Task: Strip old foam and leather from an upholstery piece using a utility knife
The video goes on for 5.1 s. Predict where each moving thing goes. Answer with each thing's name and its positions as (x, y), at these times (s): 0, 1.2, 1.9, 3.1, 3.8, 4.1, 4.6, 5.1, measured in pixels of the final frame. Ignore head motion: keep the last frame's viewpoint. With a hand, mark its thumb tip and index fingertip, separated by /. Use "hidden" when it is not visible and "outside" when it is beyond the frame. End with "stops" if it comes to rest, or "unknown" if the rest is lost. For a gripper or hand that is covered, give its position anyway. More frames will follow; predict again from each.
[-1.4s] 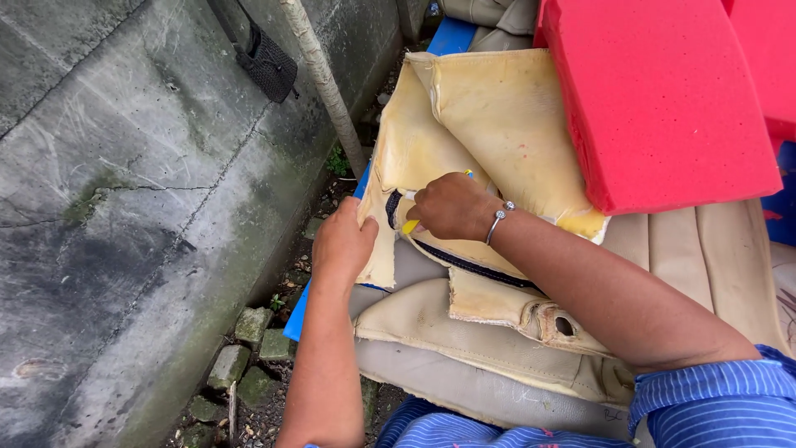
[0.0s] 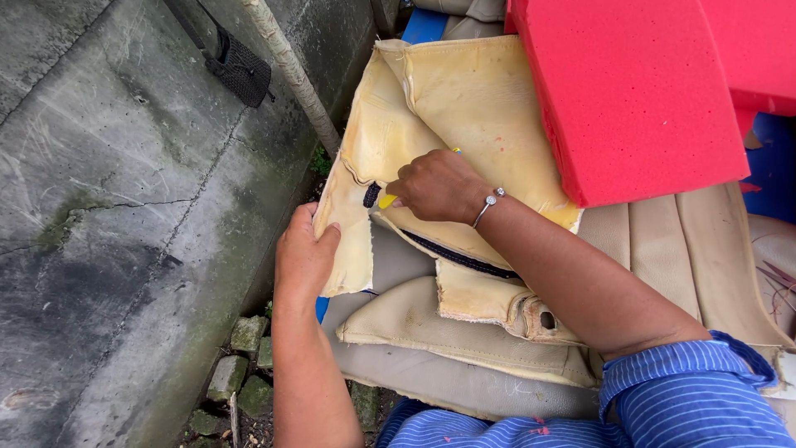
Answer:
yellow utility knife: (388, 200) (387, 194) (377, 202) (469, 123) (709, 183) outside hidden hidden
red foam block: (632, 93) (632, 93) (632, 93) (632, 93) (632, 93) (632, 93) (632, 93) (649, 67)
beige foam-backed leather seat cover: (479, 156) (477, 156) (475, 159) (458, 190) (492, 191) (507, 187) stops
left hand: (333, 225)/(322, 209) (331, 235)/(322, 216) (346, 240)/(338, 217) (398, 237)/(371, 207) (482, 277)/(485, 266) (485, 323)/(501, 281) (467, 187)/(469, 159) (493, 141)/(519, 91)
right hand: (393, 204)/(407, 194) (392, 199)/(410, 191) (383, 207)/(399, 200) (462, 164)/(479, 106) (699, 223)/(693, 180) outside outside (706, 152)/(717, 103)

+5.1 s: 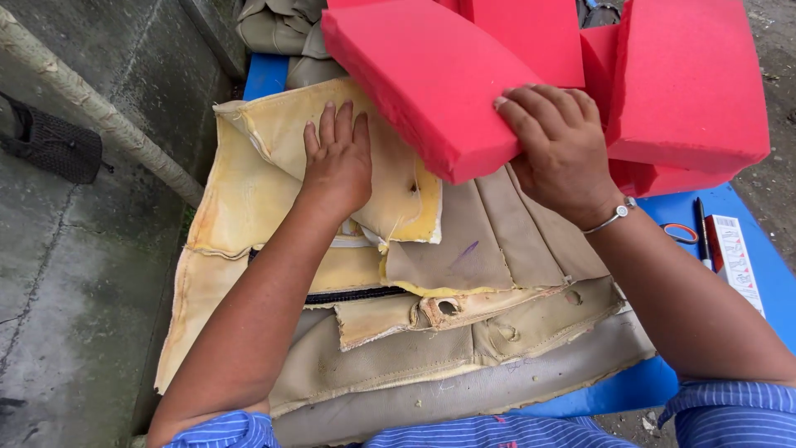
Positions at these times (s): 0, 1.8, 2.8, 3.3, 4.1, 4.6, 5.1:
red foam block: (442, 81) hidden hidden (390, 156) stops
beige foam-backed leather seat cover: (379, 205) (378, 209) (378, 206) (358, 228) (363, 232) (364, 238) (366, 228)
left hand: (352, 165)/(361, 116) (405, 274)/(404, 261) (411, 268)/(408, 252) (311, 323)/(328, 276) (316, 298)/(335, 288) (375, 327)/(377, 315) (444, 262)/(437, 255)

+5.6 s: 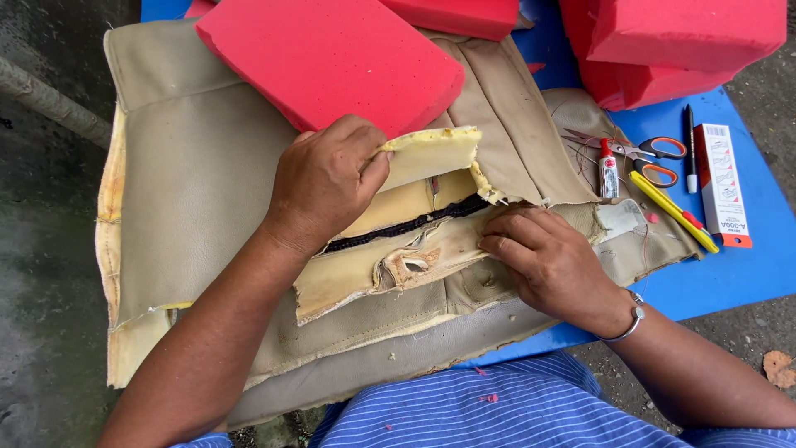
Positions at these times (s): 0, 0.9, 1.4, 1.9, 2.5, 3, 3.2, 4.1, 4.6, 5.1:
yellow utility knife: (673, 212) (673, 212) (673, 212) (673, 212) (673, 212) (673, 212) (673, 212) (673, 212) (673, 212) (664, 197)
beige foam-backed leather seat cover: (286, 156) (318, 179) (318, 174) (316, 175) (291, 162) (316, 180) stops
left hand: (380, 156)/(382, 152) (416, 292)/(402, 241) (387, 243)/(372, 229) (438, 180)/(424, 180) (402, 184)/(401, 158) (254, 275)/(262, 243) (219, 220)/(217, 214) (354, 302)/(372, 272) (296, 325)/(300, 290) (294, 315)/(301, 289)
right hand: (486, 247)/(482, 246) (490, 212)/(496, 209) (483, 209)/(487, 208) (508, 273)/(499, 269) (548, 167)/(555, 168) (524, 227)/(535, 220) (520, 208)/(531, 208) (661, 197)/(652, 179) (667, 169)/(661, 149) (657, 220)/(665, 199)

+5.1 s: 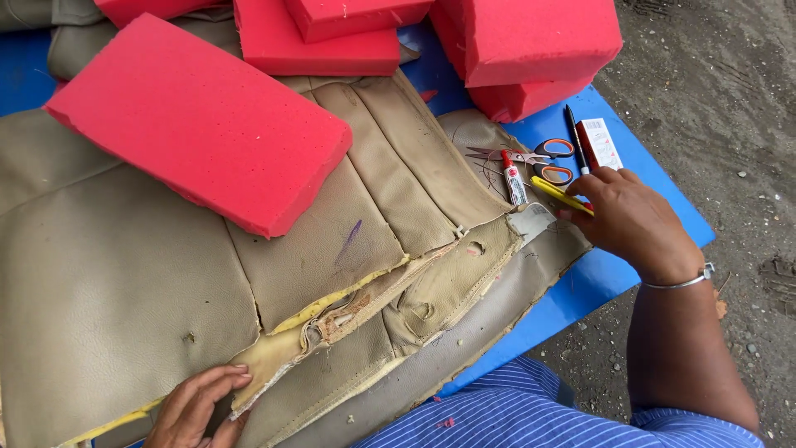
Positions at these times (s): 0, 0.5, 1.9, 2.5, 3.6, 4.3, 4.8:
yellow utility knife: (566, 198) (523, 171) (276, 285) (305, 243) outside (181, 102) (191, 33)
red foam block: (199, 122) (199, 122) (199, 122) (199, 122) (160, 160) outside (173, 8)
beige foam-backed leather seat cover: (230, 249) (227, 250) (174, 254) (207, 257) (141, 247) (180, 212) (180, 212)
left hand: (242, 402)/(244, 373) (236, 388)/(240, 371) (200, 315)/(190, 322) (188, 265)/(153, 232) outside outside (148, 22)/outside
right hand: (569, 214)/(571, 194) (540, 186)/(529, 185) (357, 272)/(344, 252) (339, 265)/(333, 208) (421, 239)/(403, 201) (231, 80)/(197, 63) (263, 45)/outside

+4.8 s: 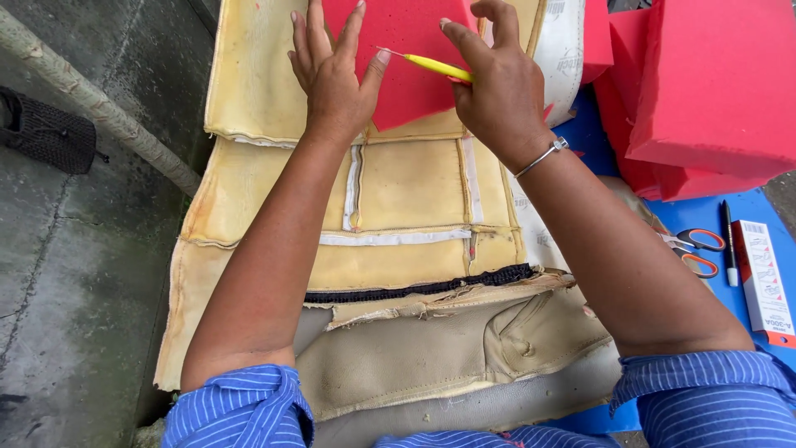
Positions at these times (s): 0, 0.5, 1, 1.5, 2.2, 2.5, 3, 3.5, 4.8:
yellow utility knife: (435, 66) (468, 95) (476, 137) (510, 193) (428, 290) (440, 319) (439, 294) (362, 295) (405, 332)
red foam block: (408, 44) (416, 70) (426, 93) (428, 145) stops
beige foam-backed leather seat cover: (392, 187) (392, 187) (392, 187) (392, 187) (374, 226) (376, 232) (361, 233) (357, 229) (349, 237)
left hand: (384, 50)/(359, 4) (410, 55)/(356, 3) (409, 147)/(368, 79) (400, 260)/(388, 205) (362, 308)/(438, 344) (387, 342)/(432, 364) (309, 306)/(316, 312) (348, 344)/(307, 318) (325, 321)/(339, 314)
right hand: (462, 82)/(449, 23) (454, 115)/(456, 101) (473, 160)/(472, 142) (509, 209)/(499, 188) (437, 299)/(443, 294) (445, 322)/(421, 307) (445, 304)/(441, 300) (383, 297)/(388, 291) (411, 334)/(397, 337)

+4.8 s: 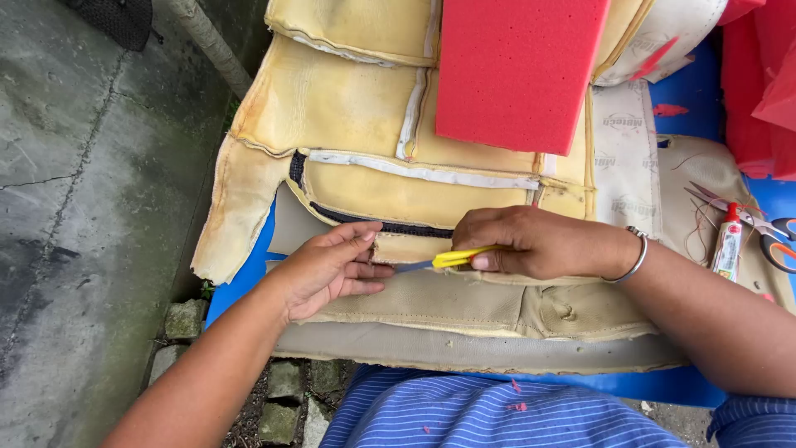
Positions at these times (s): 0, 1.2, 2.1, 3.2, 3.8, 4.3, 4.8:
yellow utility knife: (458, 258) (422, 218) (397, 230) (492, 237) (467, 234) (484, 242) (475, 234)
beige foam-backed leather seat cover: (423, 143) (423, 130) (419, 140) (436, 147) (441, 138) stops
left hand: (371, 235)/(383, 232) (382, 231)/(371, 170) (390, 234)/(371, 171) (411, 232)/(412, 199) (413, 241)/(408, 184) (414, 256)/(403, 180) (414, 255)/(404, 180)
right hand: (465, 260)/(448, 261) (456, 229)/(432, 213) (410, 241)/(394, 219) (552, 272)/(502, 226) (504, 263)/(471, 227) (532, 279)/(491, 230) (504, 261)/(478, 224)

